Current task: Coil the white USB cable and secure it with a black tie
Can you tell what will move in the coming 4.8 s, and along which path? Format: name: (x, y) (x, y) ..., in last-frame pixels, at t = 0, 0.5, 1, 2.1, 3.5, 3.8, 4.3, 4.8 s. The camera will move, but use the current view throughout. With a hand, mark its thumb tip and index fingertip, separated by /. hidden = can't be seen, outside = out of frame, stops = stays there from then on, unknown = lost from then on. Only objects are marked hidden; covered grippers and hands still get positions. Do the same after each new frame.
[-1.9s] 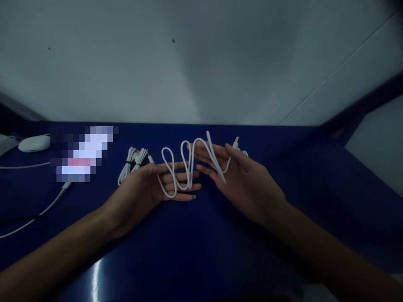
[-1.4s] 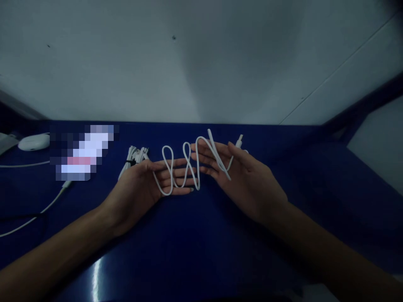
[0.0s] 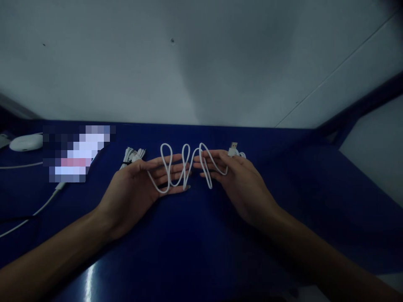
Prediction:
white USB cable: (190, 167) (190, 164) (190, 165) (184, 162) (185, 163) (186, 165) (187, 166) (185, 169)
left hand: (160, 161)/(182, 156) (158, 157)/(182, 154) (157, 158)/(181, 153) (154, 159)/(176, 151) (156, 163)/(174, 153) (169, 158)/(184, 158) (182, 174)/(185, 158) (183, 178)/(181, 163)
right hand: (216, 147)/(203, 155) (220, 145)/(208, 151) (202, 158)/(209, 156) (203, 160)/(197, 148) (206, 154)/(200, 156) (204, 156)/(197, 155) (202, 157)/(198, 155) (201, 161)/(200, 158)

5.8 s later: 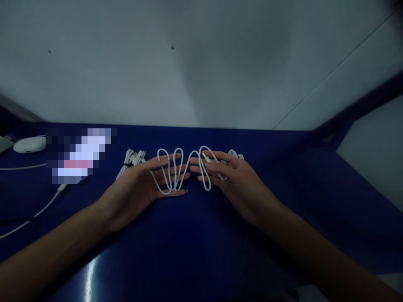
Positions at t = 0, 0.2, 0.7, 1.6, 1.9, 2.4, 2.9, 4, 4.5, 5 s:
white USB cable: (186, 169) (186, 170) (186, 169) (185, 169) (183, 171) (177, 179) (176, 193) (177, 224) (191, 209) (189, 208)
left hand: (174, 157)/(182, 157) (176, 166)/(183, 156) (151, 144)/(178, 154) (145, 141)/(176, 153) (147, 142)/(178, 156) (165, 152)/(187, 155) (175, 161)/(197, 177) unknown
right hand: (203, 159)/(200, 152) (203, 159)/(199, 151) (203, 159)/(198, 151) (219, 148)/(201, 150) (216, 149)/(196, 152) (196, 169)/(180, 157) (183, 197)/(176, 169) (168, 219)/(174, 217) (198, 186)/(198, 201) (196, 189)/(202, 209)

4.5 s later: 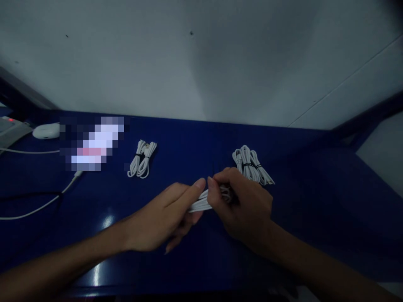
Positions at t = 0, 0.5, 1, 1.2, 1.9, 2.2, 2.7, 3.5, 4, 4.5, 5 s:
white USB cable: (205, 200) (203, 200) (207, 200) (206, 212) (216, 205) (207, 187) (209, 210) (213, 206) (214, 203) (211, 193) (196, 156)
left hand: (207, 182)/(195, 228) (208, 177)/(201, 221) (212, 185)/(209, 223) (217, 197)/(215, 239) (221, 199)/(217, 235) (212, 198)/(199, 227) (221, 198)/(230, 234) (218, 201)/(204, 228) (221, 210)/(207, 233) (218, 195)/(199, 222) (194, 163)/(183, 188)
right hand: (213, 178)/(213, 193) (210, 181)/(214, 202) (213, 182)/(216, 201) (214, 193)/(219, 210) (218, 185)/(221, 205) (210, 181)/(216, 197) (214, 187)/(221, 205) (209, 193)/(219, 205) (214, 186)/(222, 203) (213, 179)/(222, 191) (230, 152)/(227, 151)

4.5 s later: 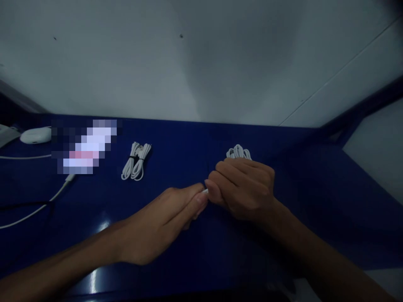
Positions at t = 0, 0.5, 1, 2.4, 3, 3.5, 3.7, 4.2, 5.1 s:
white USB cable: (205, 192) (189, 156) (184, 152) (180, 145) (197, 164) (199, 168) (199, 169) (205, 178) (204, 183)
black twist tie: hidden hidden hidden (186, 162) (195, 170) (196, 174) (196, 175) (197, 184) (198, 186)
left hand: (211, 193)/(193, 222) (187, 163)/(177, 189) (185, 159)/(176, 182) (180, 152)/(175, 178) (193, 172)/(188, 199) (194, 177)/(187, 206) (193, 177)/(184, 208) (188, 175)/(172, 210) (191, 173)/(168, 212)
right hand: (206, 178)/(216, 190) (223, 151)/(220, 151) (212, 179)/(214, 180) (201, 180)/(200, 182) (203, 173)/(201, 176) (202, 175)/(202, 178) (202, 175)/(206, 179) (193, 189)/(207, 151) (194, 199)/(202, 202)

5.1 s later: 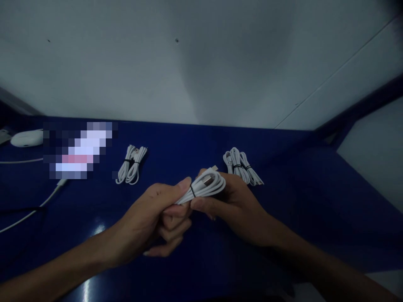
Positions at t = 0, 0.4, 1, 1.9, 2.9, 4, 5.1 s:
white USB cable: (199, 188) (197, 181) (196, 171) (183, 192) (191, 166) (194, 170) (189, 166)
black twist tie: (192, 191) (193, 186) (189, 179) (190, 185) (195, 174) (198, 179) (193, 173)
left hand: (185, 178)/(161, 218) (190, 175)/(169, 213) (193, 186)/(201, 172) (191, 175)/(192, 158) (192, 176)/(198, 167) (194, 179)/(200, 172) (192, 179)/(196, 169)
right hand: (187, 205)/(196, 208) (195, 198)/(198, 208) (192, 181)/(192, 194) (193, 189)/(192, 203) (196, 181)/(200, 190) (200, 174)/(204, 189) (200, 177)/(196, 178)

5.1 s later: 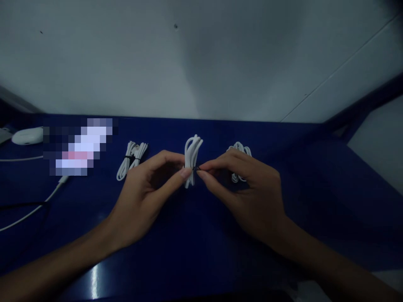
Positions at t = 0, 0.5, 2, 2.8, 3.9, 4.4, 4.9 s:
white USB cable: (191, 161) (191, 160) (189, 169) (192, 171) (188, 169) (188, 169) (189, 172)
black twist tie: (195, 169) (193, 174) (179, 176) stops
left hand: (194, 175)/(198, 164) (192, 172)/(194, 164) (194, 178)/(195, 179) (189, 178)/(199, 177) (192, 177)/(199, 173) (192, 178)/(197, 172) (193, 181)/(200, 176)
right hand: (203, 173)/(199, 173) (202, 176)/(199, 183) (205, 175)/(197, 184) (201, 175)/(202, 185) (202, 176)/(202, 183) (201, 176)/(201, 183) (204, 177)/(207, 189)

